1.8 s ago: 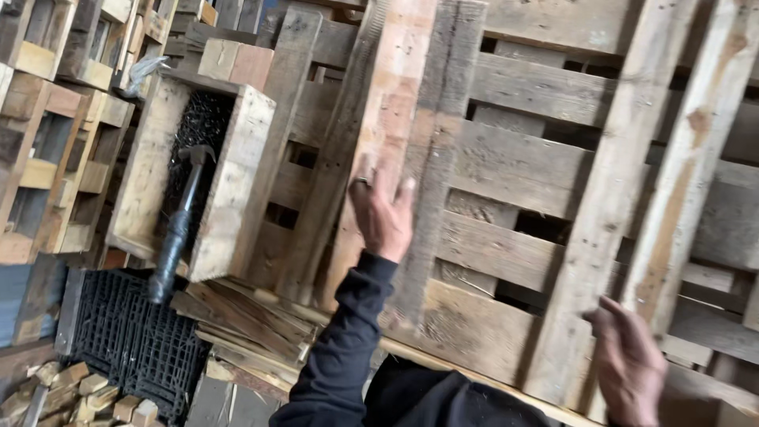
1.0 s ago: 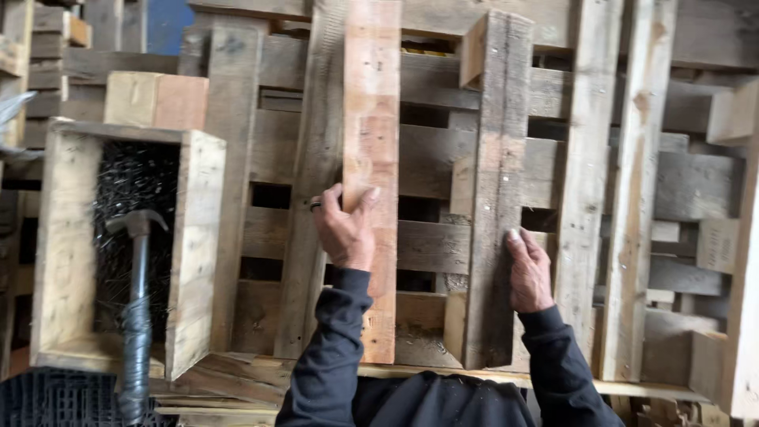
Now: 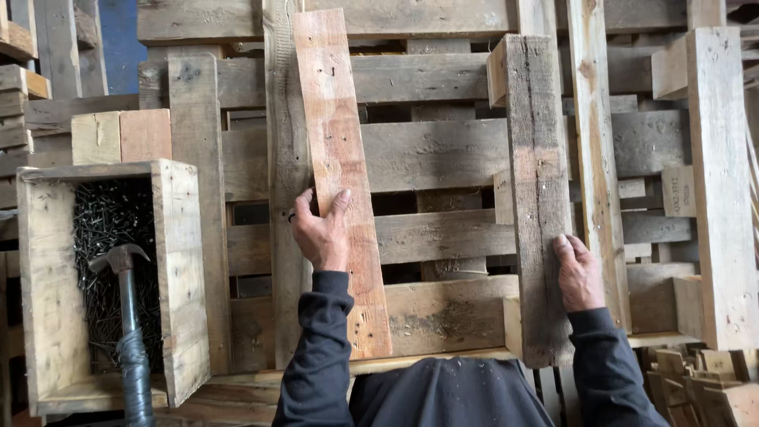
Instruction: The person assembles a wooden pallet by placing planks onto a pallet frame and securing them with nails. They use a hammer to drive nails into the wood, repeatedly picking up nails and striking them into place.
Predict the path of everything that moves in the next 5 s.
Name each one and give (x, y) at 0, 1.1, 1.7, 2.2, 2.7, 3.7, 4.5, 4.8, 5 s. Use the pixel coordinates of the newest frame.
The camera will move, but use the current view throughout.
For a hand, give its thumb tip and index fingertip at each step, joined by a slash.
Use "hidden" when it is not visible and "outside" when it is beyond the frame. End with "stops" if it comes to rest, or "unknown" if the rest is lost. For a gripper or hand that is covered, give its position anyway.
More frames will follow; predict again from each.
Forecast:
reddish wooden runner with blocks: (340, 178) (335, 185) (335, 185) (335, 185) (335, 185) (342, 199) (347, 163) (330, 184) (331, 181)
dark grey wooden runner with blocks: (540, 196) (535, 201) (537, 199) (514, 247) (517, 210) hidden (525, 157) stops
left hand: (349, 190)/(311, 190) (499, 231)/(474, 215) (502, 234)/(476, 217) (489, 227)/(458, 213) (499, 222)/(463, 209) (383, 323)/(336, 310) (363, 339)/(341, 320) (330, 368)/(310, 352) (331, 371)/(312, 353)
right hand: (560, 238)/(551, 234) (524, 235)/(518, 219) (549, 234)/(536, 226) (544, 233)/(534, 224) (547, 227)/(539, 217) (408, 182)/(406, 173) (355, 119)/(348, 123) (356, 154)/(351, 160) (350, 158)/(352, 168)

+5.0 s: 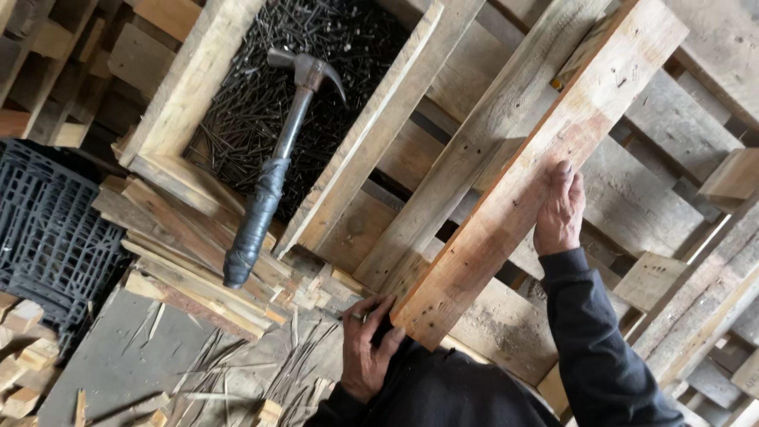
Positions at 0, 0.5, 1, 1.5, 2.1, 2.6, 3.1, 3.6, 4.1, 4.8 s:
reddish wooden runner with blocks: (540, 172) (540, 174) (548, 163) (547, 162) (553, 161) (530, 173) (510, 183) (516, 162) (508, 175) (491, 184)
dark grey wooden runner with blocks: (706, 291) (706, 291) (706, 291) (706, 291) (706, 291) (706, 291) (673, 315) (656, 308) (634, 289) (592, 243)
left hand: (402, 330)/(385, 298) (477, 263)/(449, 221) (477, 267)/(445, 227) (479, 267)/(445, 225) (469, 275)/(443, 233) (560, 189)/(543, 100) (541, 192)/(541, 130) (535, 168)/(523, 121) (501, 208)/(492, 174) (467, 219)/(456, 183)
right hand: (567, 163)/(548, 169) (562, 160)/(545, 161) (565, 170)/(544, 177) (569, 167)/(548, 168) (513, 273)/(504, 252) (503, 298)/(499, 284) (650, 329)/(686, 326) (637, 322)/(646, 307) (597, 316)/(616, 304) (566, 268)/(565, 249)

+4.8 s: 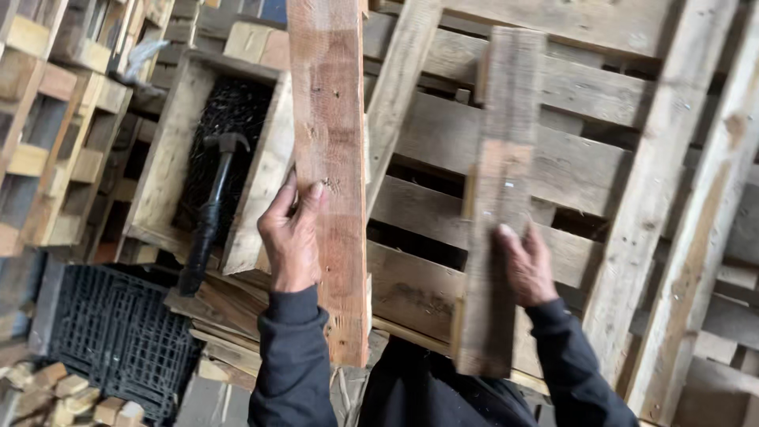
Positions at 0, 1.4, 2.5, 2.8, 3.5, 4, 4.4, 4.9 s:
reddish wooden runner with blocks: (332, 160) (246, 210) (304, 140) (402, 128) (628, 227) (582, 214) (584, 239) (583, 234)
dark grey wooden runner with blocks: (502, 196) (415, 185) (424, 154) (418, 161) (404, 176) stops
left hand: (317, 190)/(310, 169) (233, 250)/(217, 229) (272, 227)/(271, 205) (357, 203)/(377, 190) (581, 247)/(560, 212) (687, 134)/(711, 58) (594, 240)/(575, 200) (577, 245)/(552, 205)
right hand: (503, 231)/(504, 215) (421, 219)/(459, 205) (426, 217)/(462, 205) (427, 226)/(419, 218) (705, 305)/outside (589, 297)/(585, 291) (559, 313)/(553, 321) (567, 322)/(557, 313)

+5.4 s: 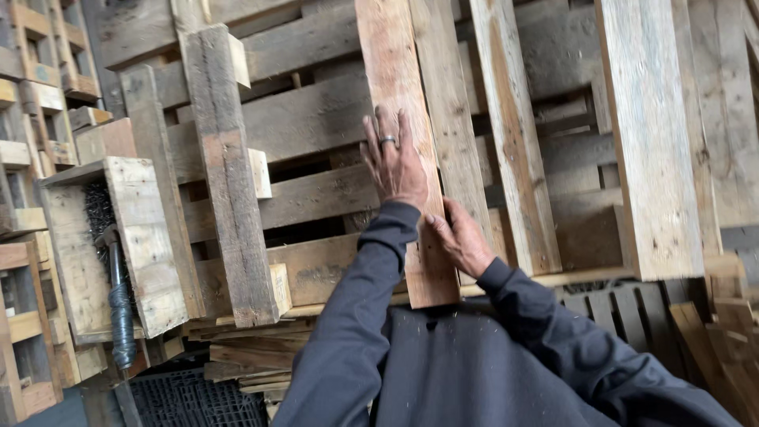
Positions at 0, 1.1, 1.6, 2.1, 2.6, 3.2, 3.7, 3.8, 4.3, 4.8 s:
reddish wooden runner with blocks: (407, 136) (399, 170) (425, 175) (440, 180) stops
weathered grey plank: hidden hidden hidden hidden hidden hidden hidden hidden (639, 157) (734, 180)
left hand: (406, 145)/(398, 111) (406, 211)/(413, 211) (458, 268)/(439, 243) outside/(722, 418) (697, 327)/(681, 315) (637, 296)/(627, 292) (634, 280)/(622, 282) (637, 277)/(624, 279) (642, 269)/(630, 268) (737, 204)/(659, 215)
right hand: (433, 217)/(437, 200) (447, 317)/(457, 313) (558, 375)/(554, 369) (665, 407)/(657, 388) (693, 316)/(681, 309) (652, 251)/(651, 249) (637, 230)/(642, 224) (638, 232)/(640, 228) (650, 234)/(662, 224) outside/(743, 278)

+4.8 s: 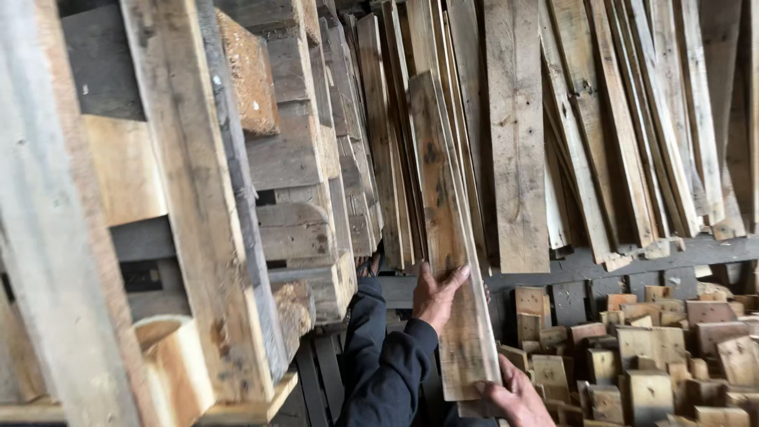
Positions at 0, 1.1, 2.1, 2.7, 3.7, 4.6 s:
yellowish-brown plank: (448, 231) outside outside outside outside outside
weathered grey plank: (471, 237) outside outside outside outside outside
left hand: (465, 268)/(422, 261) outside/(11, 417) outside outside outside outside
right hand: (477, 383)/(479, 346) (50, 314)/(81, 173) outside outside (231, 272)/(263, 262) (181, 404)/(197, 365)

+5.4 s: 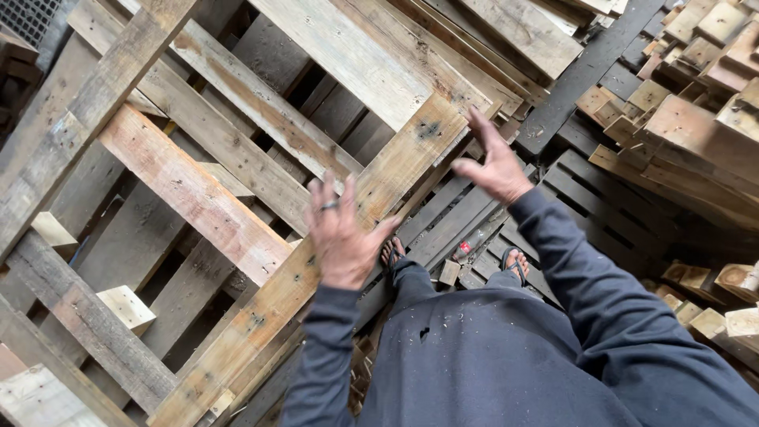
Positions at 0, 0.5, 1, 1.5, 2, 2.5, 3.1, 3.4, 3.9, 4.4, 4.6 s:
yellowish-brown plank: (314, 261) (341, 237) (339, 241) (339, 241) (356, 229) (345, 243) (321, 260) (318, 264) (307, 264) (294, 234) (294, 234)
left hand: (397, 223)/(348, 174) (442, 168)/(423, 127) (443, 171)/(422, 133) (442, 172)/(423, 134) (441, 176)/(425, 138) (447, 172)/(426, 136) (449, 175)/(399, 124) (444, 169)/(399, 122) (449, 161)/(400, 111) (423, 295)/(391, 277) (340, 338)/(322, 328)
right hand: (453, 162)/(473, 106) (432, 170)/(461, 127) (433, 177)/(458, 129) (427, 177)/(457, 127) (453, 183)/(421, 196) (457, 168)/(430, 176) (473, 130)/(472, 124) (472, 121)/(470, 118) (467, 104)/(464, 102) (407, 267)/(396, 265) (380, 281)/(372, 277)

